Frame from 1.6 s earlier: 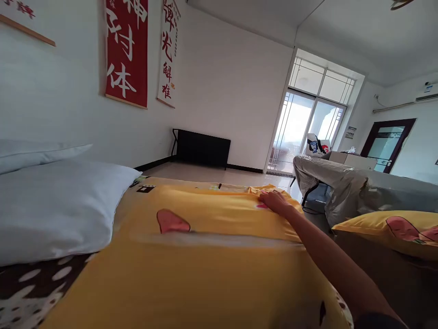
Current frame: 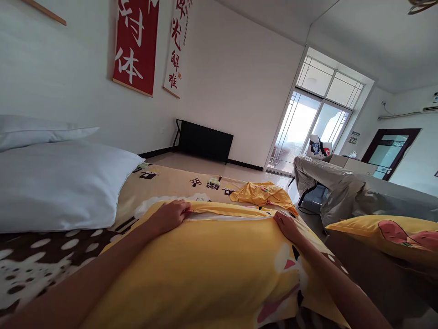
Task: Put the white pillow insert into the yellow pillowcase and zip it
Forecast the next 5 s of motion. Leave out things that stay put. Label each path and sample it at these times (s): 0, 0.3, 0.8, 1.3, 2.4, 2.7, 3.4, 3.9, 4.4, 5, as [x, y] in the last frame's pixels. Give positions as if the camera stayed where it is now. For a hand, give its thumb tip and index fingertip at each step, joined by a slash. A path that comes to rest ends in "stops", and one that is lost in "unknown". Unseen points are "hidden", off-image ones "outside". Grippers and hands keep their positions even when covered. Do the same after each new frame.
yellow rabbit-print pillowcase with white insert: [209, 260] [210, 257] [215, 214] [209, 217] [222, 209] [218, 255] [213, 253] [208, 241] [212, 237] [223, 228]
left hand: [190, 212]/[187, 217] [186, 189]/[186, 192] [173, 192]/[173, 196] [165, 219]/[163, 226] [163, 193]/[169, 196] [174, 196]/[176, 199] [177, 215]/[173, 218] [157, 190]/[153, 203] [227, 200]/[223, 202] [276, 218]/[275, 219]
right hand: [275, 216]/[276, 223] [287, 204]/[286, 212] [279, 223]/[277, 220] [275, 214]/[270, 210] [298, 218]/[291, 218] [291, 216]/[289, 220] [280, 225]/[283, 229] [274, 211]/[277, 217] [276, 222]/[273, 220] [278, 222]/[274, 217]

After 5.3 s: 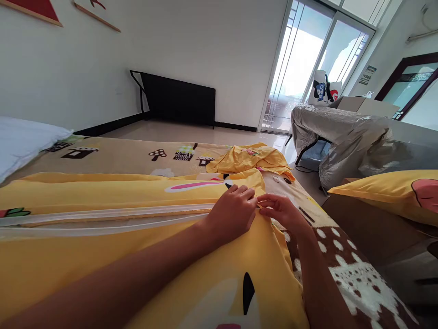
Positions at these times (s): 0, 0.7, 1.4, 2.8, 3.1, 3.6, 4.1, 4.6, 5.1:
right hand: [260, 213]/[254, 203] [257, 212]/[253, 211] [256, 213]/[257, 213] [260, 209]/[257, 208] [260, 209]/[258, 209] [262, 211]/[260, 208] [258, 209]/[255, 208] [261, 211]/[256, 212] [251, 213]/[251, 214]

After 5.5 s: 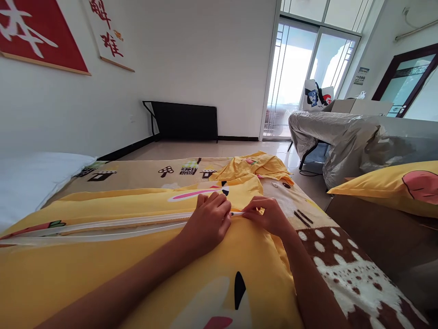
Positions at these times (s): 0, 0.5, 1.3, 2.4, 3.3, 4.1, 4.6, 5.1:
yellow rabbit-print pillowcase with white insert: [151, 249] [142, 252] [88, 271] [108, 244] [117, 236] [118, 238] [101, 244] [75, 257]
left hand: [229, 211]/[227, 220] [224, 218]/[226, 225] [161, 208]/[164, 218] [173, 254]/[185, 251] [146, 236]/[151, 246] [108, 232]/[114, 244] [92, 243]/[90, 258] [78, 253]/[68, 274]
right hand: [243, 214]/[243, 216] [233, 218]/[225, 220] [247, 197]/[235, 190] [193, 237]/[178, 238] [187, 231]/[174, 233] [193, 234]/[175, 237] [180, 240]/[162, 238] [127, 242]/[110, 257]

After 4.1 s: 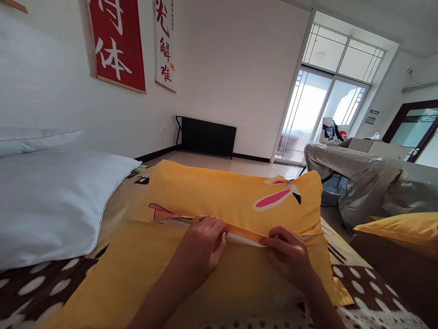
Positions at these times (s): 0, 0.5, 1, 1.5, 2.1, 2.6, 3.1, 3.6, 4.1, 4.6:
yellow rabbit-print pillowcase with white insert: [222, 238] [219, 240] [208, 247] [212, 250] [213, 250] [214, 250] [216, 252] [216, 257] [217, 257] [224, 253]
left hand: [220, 231]/[222, 242] [220, 238]/[218, 250] [217, 244]/[214, 258] [203, 237]/[207, 243] [182, 233]/[179, 242] [157, 234]/[157, 240] [152, 234]/[152, 243] [127, 253]/[126, 260] [126, 257]/[132, 261] [143, 246]/[142, 254]
right hand: [273, 245]/[261, 245] [269, 248]/[258, 243] [231, 242]/[225, 252] [231, 244]/[226, 248] [228, 247]/[212, 244] [227, 247]/[212, 247] [228, 247]/[214, 248] [202, 249]/[190, 247] [160, 250]/[150, 257] [167, 247]/[158, 258]

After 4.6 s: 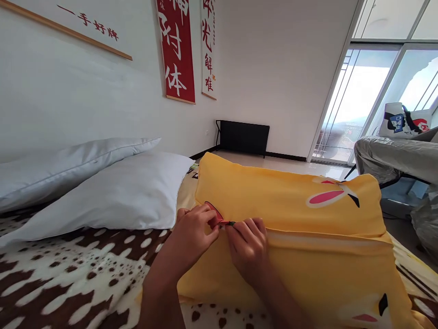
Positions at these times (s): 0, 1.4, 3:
yellow rabbit-print pillowcase with white insert: [284, 244] [281, 242] [276, 239]
left hand: [217, 225]/[217, 231] [216, 228]/[206, 233] [212, 228]/[208, 230]
right hand: [235, 229]/[228, 236] [236, 230]/[228, 235] [270, 227]/[270, 237]

